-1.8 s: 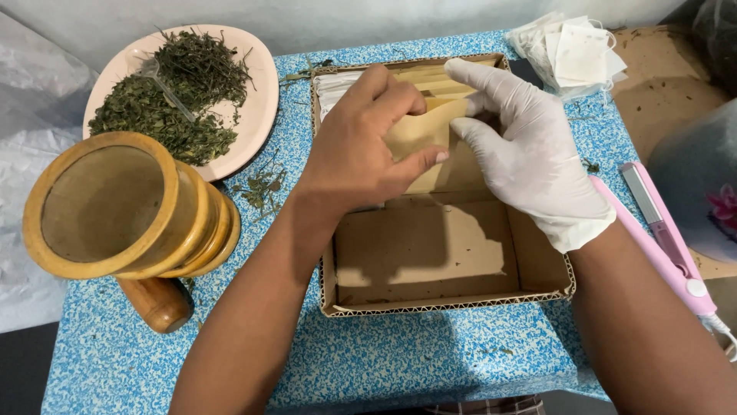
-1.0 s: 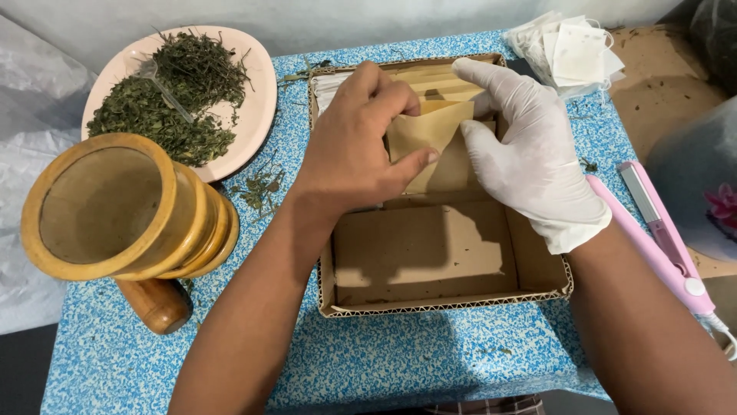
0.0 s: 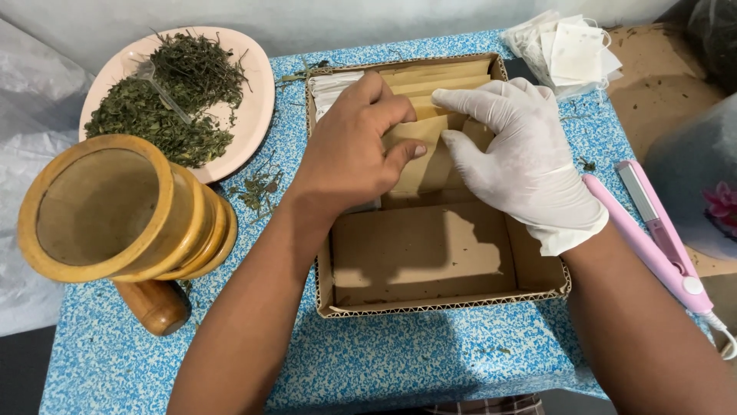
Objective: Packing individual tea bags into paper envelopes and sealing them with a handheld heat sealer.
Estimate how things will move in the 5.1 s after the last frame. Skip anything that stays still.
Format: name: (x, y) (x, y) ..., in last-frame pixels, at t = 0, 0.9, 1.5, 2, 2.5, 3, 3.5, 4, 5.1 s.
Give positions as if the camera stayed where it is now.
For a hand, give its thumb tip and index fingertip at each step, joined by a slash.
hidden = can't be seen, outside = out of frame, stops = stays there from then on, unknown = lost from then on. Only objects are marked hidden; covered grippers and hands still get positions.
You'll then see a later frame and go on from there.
pink handheld heat sealer: (653, 237) (653, 237) (653, 237) (653, 237) (653, 237) (653, 237) (653, 237) (672, 224) (564, 98)
brown paper envelope: (431, 157) (431, 158) (427, 160) (431, 158) (439, 141) stops
left hand: (424, 147)/(407, 130) (428, 149)/(410, 117) (425, 148)/(411, 118) (416, 126)/(409, 118) (431, 135)/(410, 92) (468, 141)/(468, 58) (664, 207)/(655, 89) (719, 270)/(675, 185) (419, 149)/(413, 88)
right hand: (449, 135)/(435, 98) (461, 125)/(433, 101) (436, 139)/(433, 96) (450, 115)/(439, 106) (465, 115)/(452, 65) (475, 145)/(462, 88) (623, 187)/(643, 113) (635, 222)/(664, 189) (536, 136)/(555, 58)

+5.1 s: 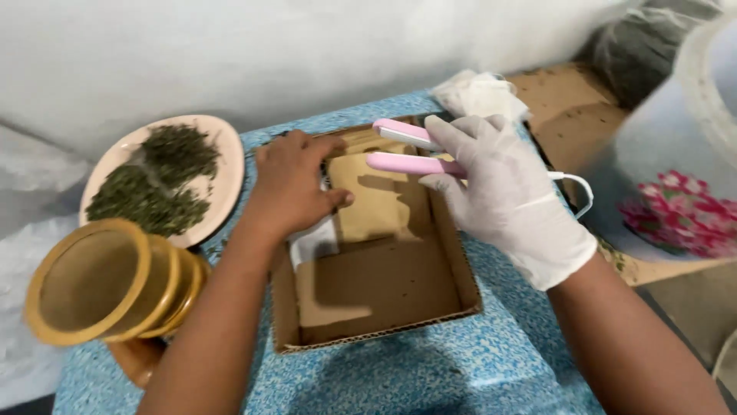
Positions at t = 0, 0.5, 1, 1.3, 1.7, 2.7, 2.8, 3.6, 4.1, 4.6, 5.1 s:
pink handheld heat sealer: (426, 152) (383, 143) (386, 137) (380, 145) (375, 162) (361, 167) (361, 166) (351, 167) (352, 170) (359, 172) (355, 175)
brown paper envelope: (371, 198) (371, 198) (364, 192) (360, 194) (358, 197) (354, 201) (354, 200) (357, 201) stops
left hand: (353, 196)/(343, 148) (342, 195)/(331, 175) (337, 170)/(326, 162) (338, 180)/(322, 155) (338, 176)/(303, 145) (347, 186)/(325, 145) (343, 185)/(322, 145) (344, 181)/(326, 149) (348, 185)/(324, 148) (356, 199)/(335, 155) (348, 192)/(349, 170)
right hand: (430, 178)/(428, 120) (386, 174)/(398, 120) (388, 168)/(404, 114) (385, 175)/(395, 119) (385, 185)/(383, 141) (381, 190)/(374, 150) (383, 188)/(376, 152) (375, 189)/(370, 156) (375, 188)/(370, 154) (378, 193)/(373, 160) (378, 196)/(371, 163)

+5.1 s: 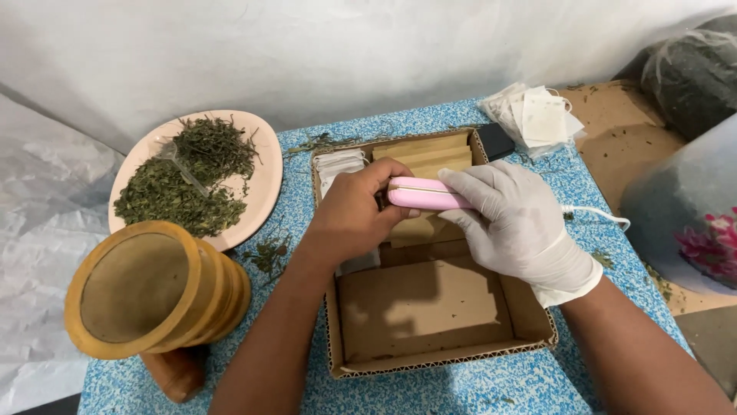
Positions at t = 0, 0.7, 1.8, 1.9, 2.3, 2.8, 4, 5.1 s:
pink handheld heat sealer: (434, 195) (406, 186) (391, 181) stops
brown paper envelope: (421, 224) (392, 219) (376, 214) stops
left hand: (411, 208)/(413, 185) (391, 204)/(383, 175) (378, 199)/(368, 169) (378, 198)/(367, 168) (376, 198)/(367, 166) (375, 201)/(365, 172) stops
right hand: (443, 214)/(440, 179) (405, 205)/(404, 172) (395, 198)/(388, 172) (394, 199)/(387, 171) (394, 198)/(392, 175) (390, 202)/(392, 178) (393, 201)/(389, 180) (392, 201)/(390, 172)

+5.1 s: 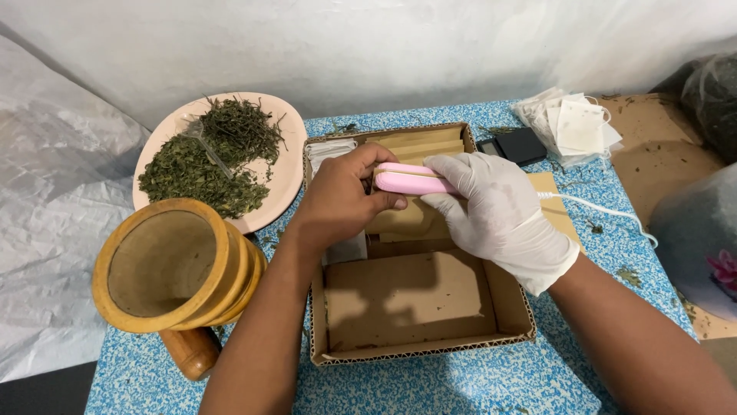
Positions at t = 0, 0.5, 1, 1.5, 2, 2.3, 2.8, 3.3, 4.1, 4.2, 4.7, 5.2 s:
left hand: (407, 201)/(399, 171) (417, 198)/(404, 175) (414, 189)/(404, 178) (414, 195)/(404, 180) (405, 204)/(392, 153) (406, 204)/(398, 155) (414, 209)/(403, 163) (414, 192)/(404, 178) stops
right hand: (422, 199)/(424, 170) (427, 198)/(427, 173) (424, 199)/(427, 173) (426, 196)/(421, 166) (424, 198)/(425, 171) (423, 197)/(424, 169) (424, 199)/(427, 175) (420, 202)/(424, 161) (418, 202)/(424, 164) (420, 202)/(425, 160) (433, 194)/(438, 138) (438, 200)/(435, 144)

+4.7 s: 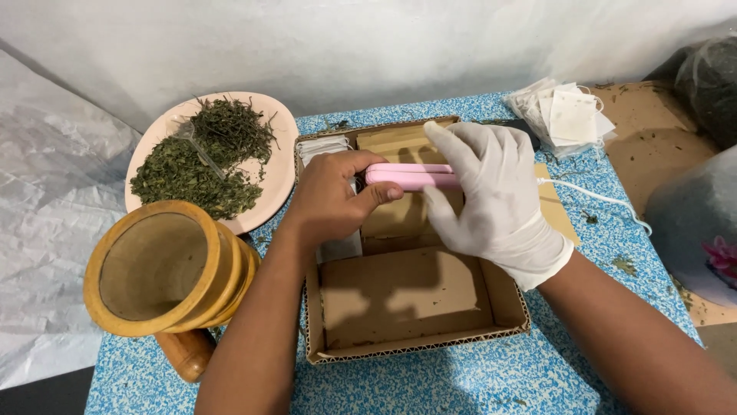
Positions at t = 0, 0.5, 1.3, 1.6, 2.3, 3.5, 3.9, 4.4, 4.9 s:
left hand: (403, 184)/(393, 172) (404, 183)/(393, 172) (403, 184)/(393, 174) (403, 182)/(393, 174) (404, 185)/(396, 178) (403, 191)/(398, 176) (405, 193)/(399, 174) (398, 204)/(392, 151) (400, 201)/(394, 156)
right hand: (425, 188)/(427, 131) (430, 194)/(425, 137) (428, 193)/(423, 139) (432, 192)/(424, 135) (414, 198)/(426, 173) (414, 201)/(432, 185) (410, 203)/(427, 182) (412, 199)/(424, 175) (413, 200)/(422, 171)

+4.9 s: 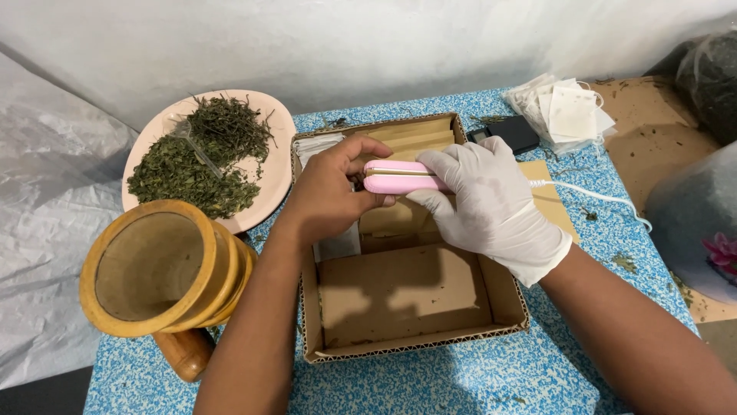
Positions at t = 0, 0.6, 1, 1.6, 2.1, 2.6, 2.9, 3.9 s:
left hand: (398, 199)/(391, 154) (400, 191)/(393, 172) (401, 194)/(391, 182) stops
right hand: (410, 198)/(419, 169) (413, 198)/(429, 179) (411, 203)/(434, 188) (409, 202)/(425, 182) (438, 196)/(419, 142) (440, 204)/(426, 158) (437, 197)/(435, 156) (438, 196)/(431, 158)

